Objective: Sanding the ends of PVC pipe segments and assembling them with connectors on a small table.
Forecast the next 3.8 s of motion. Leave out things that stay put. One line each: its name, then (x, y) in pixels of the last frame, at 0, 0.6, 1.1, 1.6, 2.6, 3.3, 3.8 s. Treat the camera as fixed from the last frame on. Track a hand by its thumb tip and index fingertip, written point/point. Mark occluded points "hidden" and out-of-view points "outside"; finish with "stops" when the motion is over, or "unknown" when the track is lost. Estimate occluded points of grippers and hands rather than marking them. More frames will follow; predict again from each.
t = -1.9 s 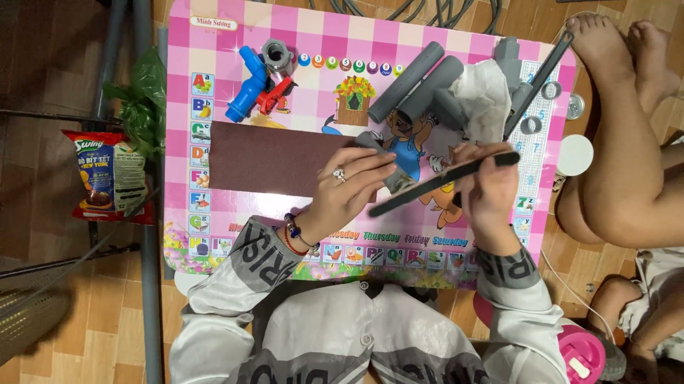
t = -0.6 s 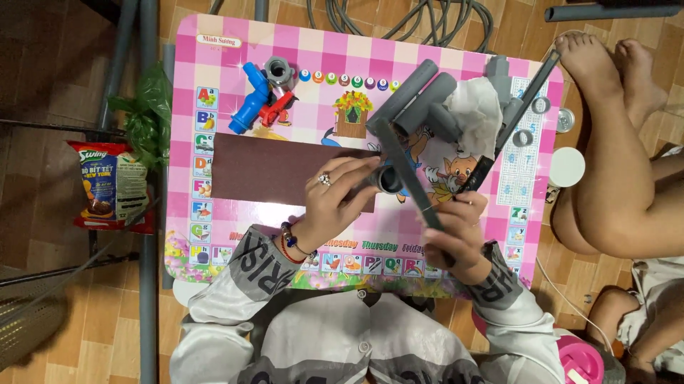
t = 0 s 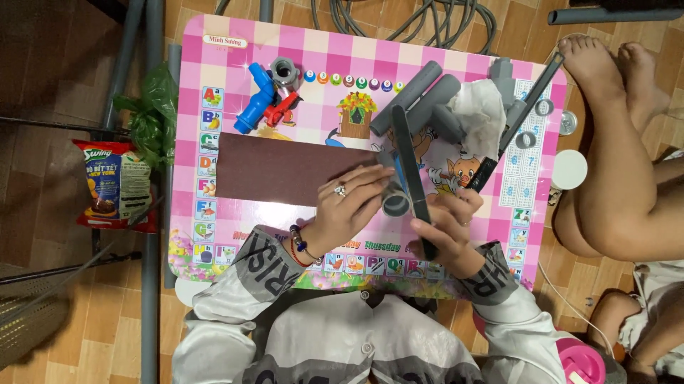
short gray PVC pipe with flared end: (390, 186) (380, 179) (362, 147) (379, 174) (366, 159) (337, 132) (343, 141)
long black sanding file: (414, 181) (394, 194) (392, 192) (392, 192) (467, 147) (477, 146) (456, 133)
left hand: (389, 189)/(391, 181) (379, 178)/(377, 172) (361, 156)/(360, 158) (373, 174)/(368, 171) (361, 164)/(365, 146) (353, 138)/(336, 117) (350, 146)/(334, 131)
right hand: (402, 246)/(406, 220) (398, 234)/(398, 220) (401, 229)/(393, 213) (396, 229)/(394, 214) (461, 187)/(448, 179) (467, 196)/(484, 163) (458, 181)/(470, 153)

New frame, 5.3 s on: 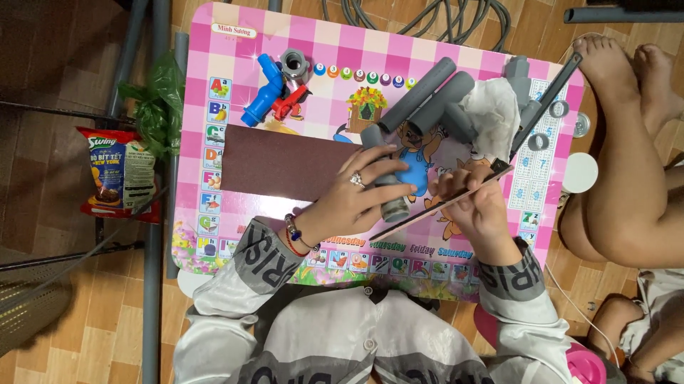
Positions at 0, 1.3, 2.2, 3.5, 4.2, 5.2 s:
short gray PVC pipe with flared end: (384, 173) (382, 185) (385, 187) (377, 184) (366, 181) (384, 216)
long black sanding file: (439, 204) (449, 202) (473, 195) (465, 222) (427, 241) (426, 219)
left hand: (391, 190)/(416, 190) (404, 200)/(426, 197) (400, 199)/(409, 185) (399, 193)/(417, 183) (386, 188)/(404, 182) (389, 194)/(413, 179)
right hand: (487, 188)/(473, 184) (473, 188)/(462, 166) (480, 199)/(470, 196) (450, 210)/(455, 206) (406, 235)/(401, 219) (407, 234)/(407, 219)

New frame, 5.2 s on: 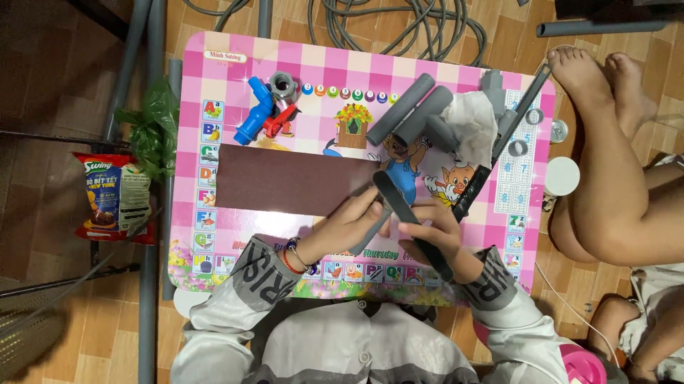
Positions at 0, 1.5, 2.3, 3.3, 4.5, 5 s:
short gray PVC pipe with flared end: (373, 223) (378, 226) (367, 199) (366, 202) (367, 199) (380, 199)
long black sanding file: (414, 225) (423, 219) (425, 208) (409, 177) (478, 155) (401, 190)
left hand: (377, 202)/(400, 187) (391, 222)/(401, 208) (376, 188)/(381, 172) (385, 207)/(385, 204) (388, 212)/(385, 196) (393, 211)/(389, 189)
right hand: (396, 240)/(395, 225) (412, 228)/(406, 208) (414, 223)/(415, 202) (449, 169)/(438, 168) (522, 167)/(486, 183) (443, 181)/(431, 197)

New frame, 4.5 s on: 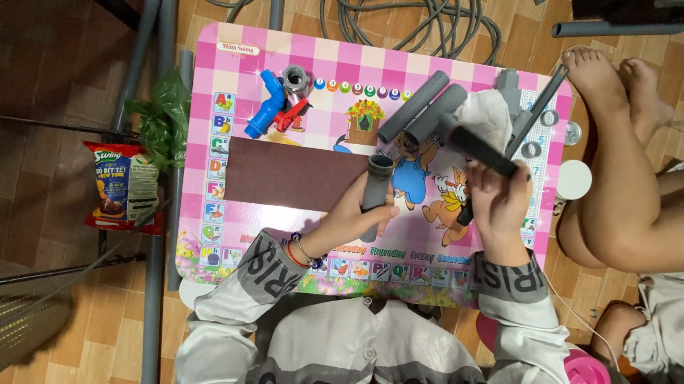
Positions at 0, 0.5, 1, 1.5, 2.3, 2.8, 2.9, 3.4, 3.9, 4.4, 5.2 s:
short gray PVC pipe with flared end: (374, 196) (388, 197) (384, 195) (383, 194) (392, 209) (389, 199) (389, 199) (389, 198) (389, 198) (433, 168) (417, 191)
long black sanding file: (488, 155) (409, 188) (415, 183) (525, 120) (557, 115) (562, 115) (543, 122) (556, 146) (514, 152) stops
left hand: (395, 210)/(393, 194) (400, 209)/(397, 186) (398, 203)/(386, 184) (382, 188)/(394, 180) (392, 207)/(409, 194) (392, 203)/(401, 179) (393, 203)/(402, 179) (392, 203)/(402, 177) (388, 197)/(402, 181) (375, 178)/(370, 143) (363, 223)/(374, 157)
right hand: (532, 168)/(495, 183) (452, 181)/(439, 196) (461, 180)/(442, 193) (555, 157)/(521, 169) (587, 152)/(575, 132) (555, 133)/(556, 116) (531, 147)/(538, 126) (541, 174)/(549, 153) (521, 191)/(513, 211) (419, 200)/(422, 173) (401, 197)/(402, 171)

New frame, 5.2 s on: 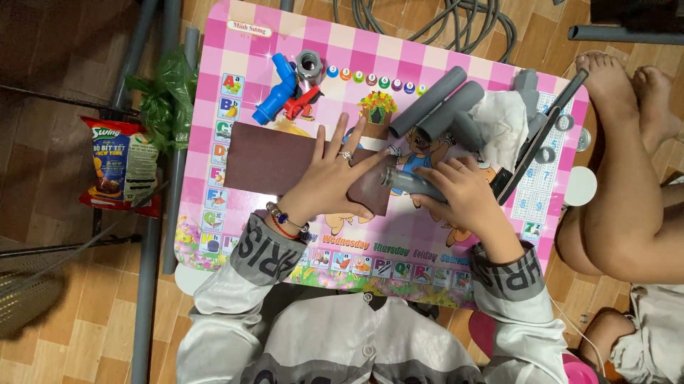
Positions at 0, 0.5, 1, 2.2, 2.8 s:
right hand: (411, 193)/(414, 167) (410, 196)/(394, 180) (412, 194)/(399, 171) (415, 192)/(400, 173) (416, 188)/(415, 158)

